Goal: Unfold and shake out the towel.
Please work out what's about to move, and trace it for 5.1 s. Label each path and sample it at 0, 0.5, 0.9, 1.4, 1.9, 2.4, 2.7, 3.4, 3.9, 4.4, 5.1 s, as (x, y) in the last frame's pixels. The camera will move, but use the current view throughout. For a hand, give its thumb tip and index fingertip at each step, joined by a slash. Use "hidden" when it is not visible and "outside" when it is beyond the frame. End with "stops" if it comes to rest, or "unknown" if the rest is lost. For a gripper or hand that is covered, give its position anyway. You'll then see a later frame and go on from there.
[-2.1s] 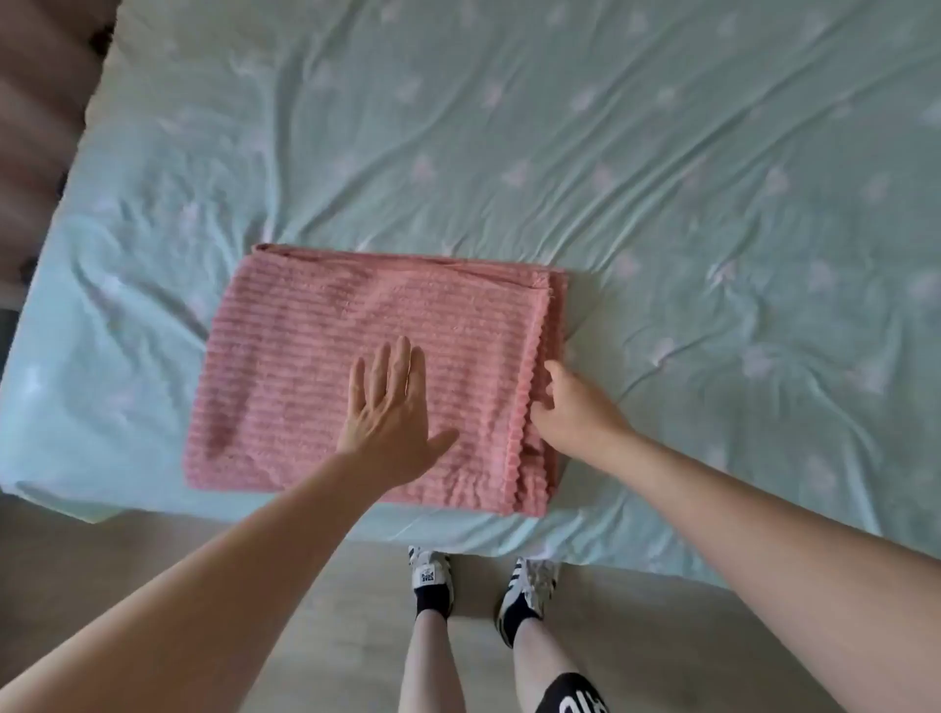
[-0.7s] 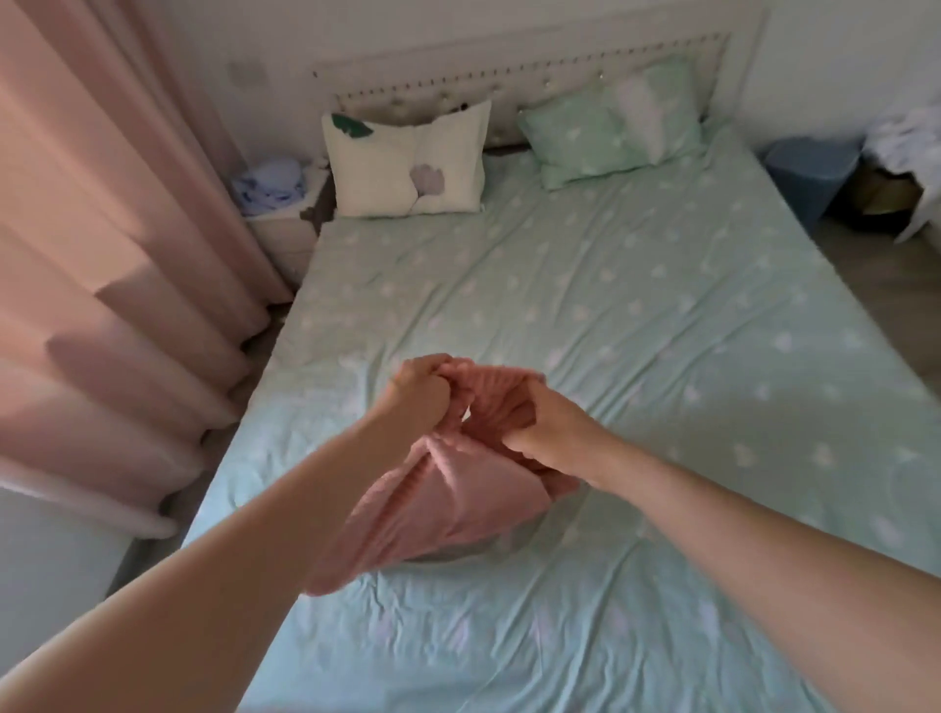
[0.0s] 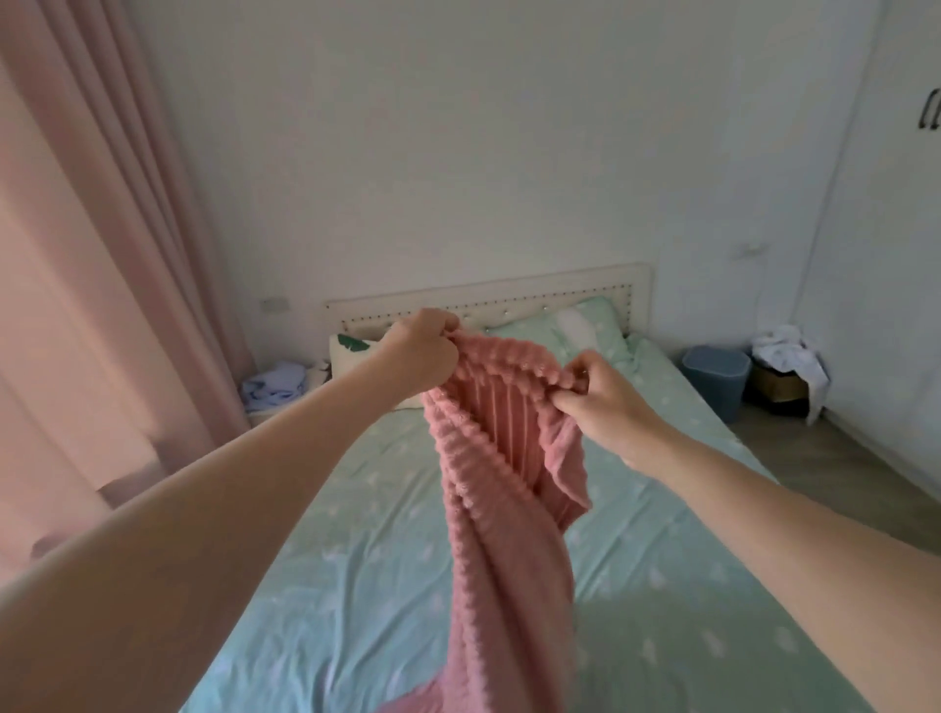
pink ribbed towel: (507, 515) (541, 468) (592, 497) (531, 469) (398, 457) (476, 490) (594, 514) (892, 625) outside outside hidden
left hand: (430, 353)/(453, 361) (448, 386)/(448, 396) (556, 358)/(560, 347) (468, 261)/(499, 253) (249, 273)/(275, 263) (363, 302)/(362, 285) (492, 297)/(488, 278) (786, 313)/(790, 300) outside outside unknown
right hand: (559, 395)/(560, 383) (599, 265)/(565, 260) (585, 295)/(593, 293) (544, 359)/(513, 361) (412, 438)/(398, 433) (546, 498)/(557, 495) (804, 593)/(841, 594) outside outside outside unknown

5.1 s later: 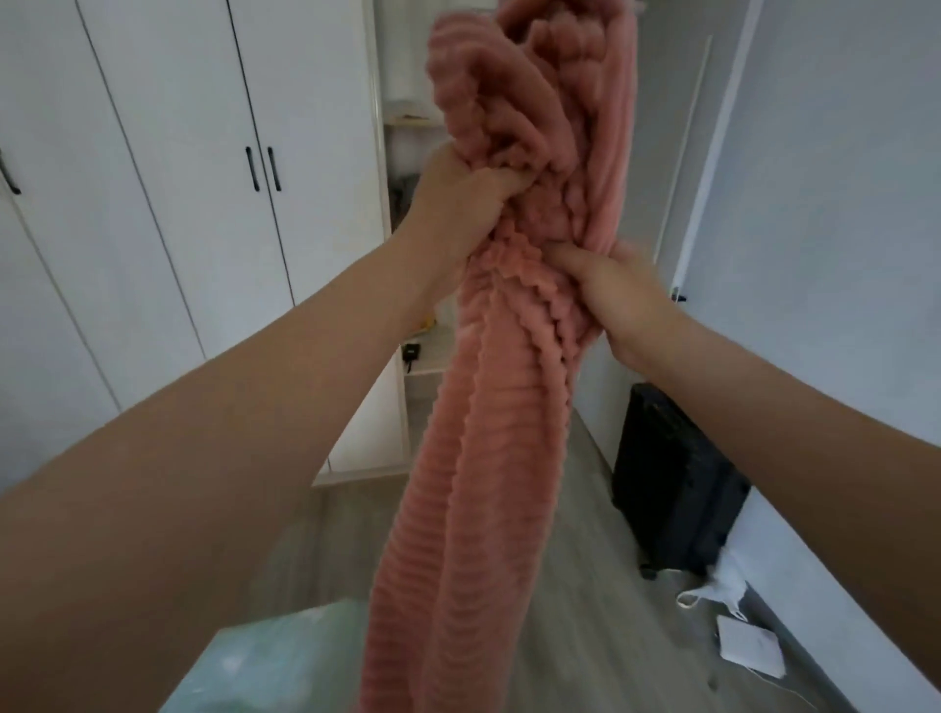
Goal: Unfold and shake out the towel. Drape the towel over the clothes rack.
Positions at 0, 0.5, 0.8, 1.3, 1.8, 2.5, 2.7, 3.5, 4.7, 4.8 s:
pink ribbed towel: (500, 382) outside outside hidden hidden hidden hidden hidden hidden hidden
left hand: (532, 178)/(535, 154) outside outside unknown
right hand: (543, 251)/(534, 241) outside outside unknown

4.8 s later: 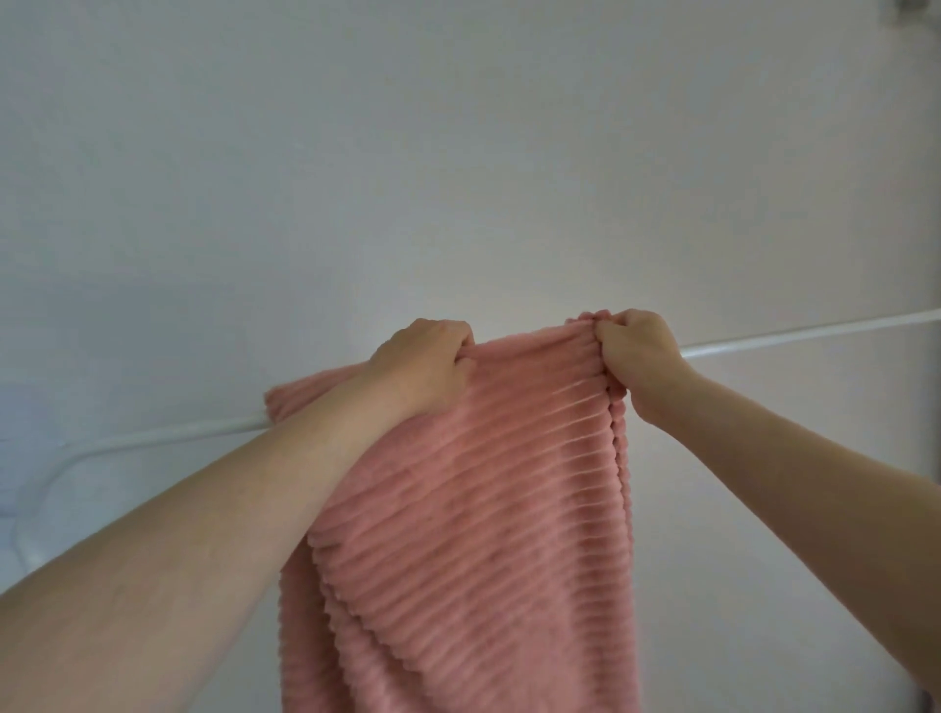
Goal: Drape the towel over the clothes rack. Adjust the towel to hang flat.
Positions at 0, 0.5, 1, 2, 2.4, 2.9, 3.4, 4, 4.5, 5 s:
pink ribbed towel: (473, 522) (506, 540) (503, 480) (590, 490) (633, 467) (665, 472) (708, 496) (632, 536) (506, 535) (411, 574)
left hand: (470, 356)/(469, 362) (533, 348)/(539, 356) (409, 357)/(388, 365) (565, 377)/(551, 364) (585, 329)/(585, 311) (445, 333)/(443, 309) (520, 369)/(490, 383) (432, 401)/(476, 403) (296, 323)/(277, 300) (206, 375)/(237, 345)
right hand: (605, 326)/(582, 336) (511, 416)/(534, 340) (553, 302)/(550, 302) (612, 342)/(612, 338) (711, 280)/(706, 279) (769, 317)/(787, 298) (634, 354)/(627, 336) (518, 419)/(477, 357) (516, 361)/(506, 339) (279, 417)/(304, 386)

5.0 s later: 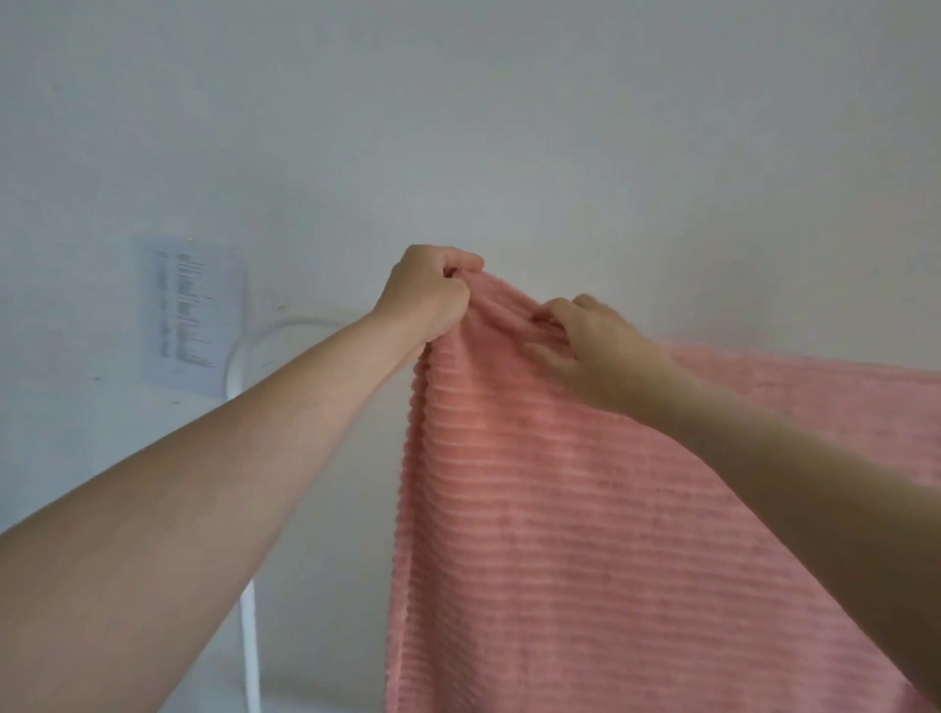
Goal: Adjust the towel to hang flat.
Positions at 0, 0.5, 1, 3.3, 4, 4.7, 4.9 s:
pink ribbed towel: (625, 529) (537, 516) (455, 505) (457, 523) (444, 539) (506, 539) (520, 553)
left hand: (455, 285)/(481, 263) (392, 298)/(391, 256) (351, 245)/(356, 221) (310, 619)/(322, 618) (259, 624)/(268, 625) (364, 647)/(366, 646) (366, 647)/(369, 650)
right hand: (523, 342)/(537, 319) (462, 332)/(472, 325) (434, 257)/(446, 267) (307, 651)/(309, 665) (376, 574)/(391, 583) (375, 654)/(380, 641) (412, 640)/(428, 625)

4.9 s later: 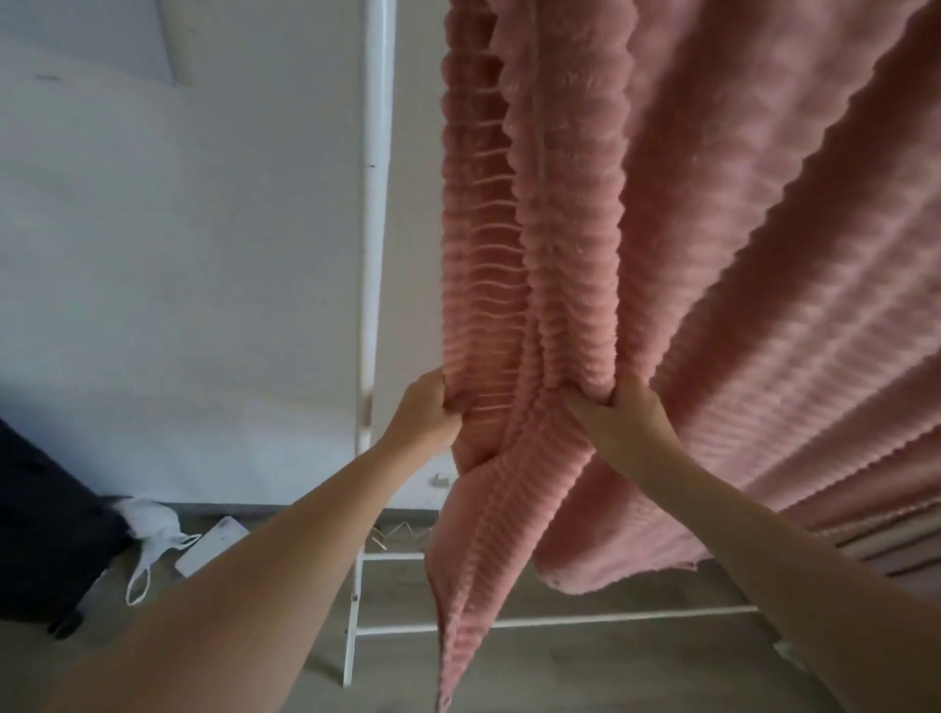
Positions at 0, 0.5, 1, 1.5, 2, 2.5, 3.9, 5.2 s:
pink ribbed towel: (676, 294) (632, 275) (607, 279) (629, 285) (796, 286) outside outside outside
left hand: (473, 394)/(476, 396) (411, 445)/(402, 464) (371, 473)/(392, 424) (396, 456)/(379, 478) (396, 279)/(433, 263) outside outside outside
right hand: (563, 387)/(570, 372) (578, 307)/(583, 326) (481, 432)/(498, 419) (534, 413)/(560, 393) (719, 360)/(729, 352) outside outside outside

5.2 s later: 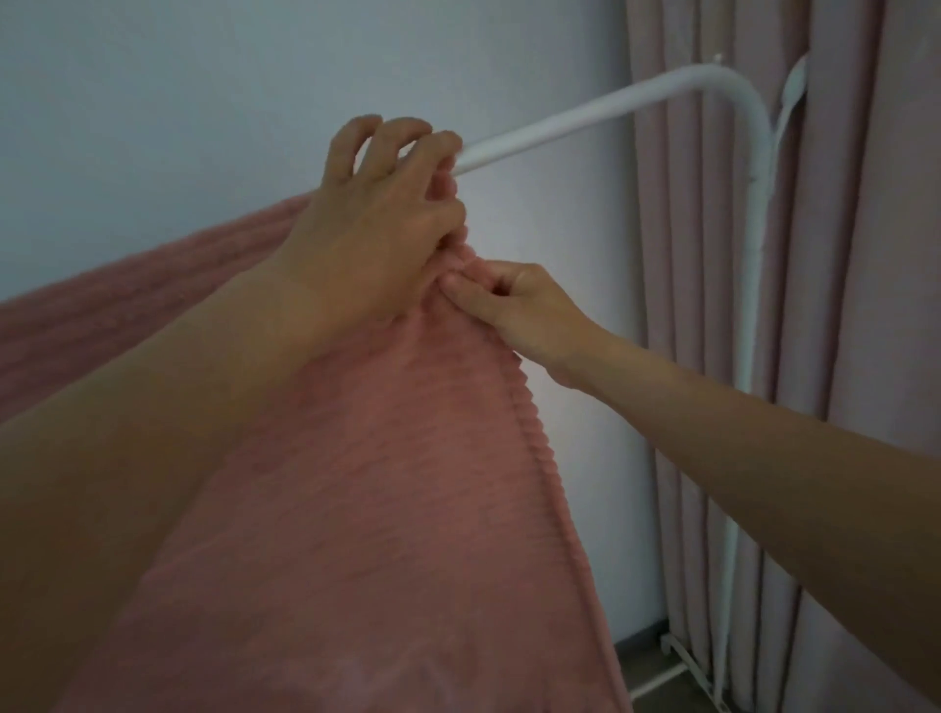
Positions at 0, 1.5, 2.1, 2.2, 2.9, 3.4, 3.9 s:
pink ribbed towel: (324, 485) (331, 472) (318, 454) (322, 446) (369, 402) (368, 445) (334, 438)
left hand: (449, 232)/(442, 219) (468, 372)/(469, 379) (461, 329)/(473, 338) (459, 325)/(479, 329) (483, 444)/(489, 443) (522, 370)/(550, 346) (436, 175)/(412, 126)
right hand: (440, 280)/(438, 301) (487, 447)/(473, 413) (521, 457)/(524, 475) (534, 468)/(533, 488) (584, 491)/(605, 505) (561, 470)/(563, 465) (468, 181)/(471, 226)

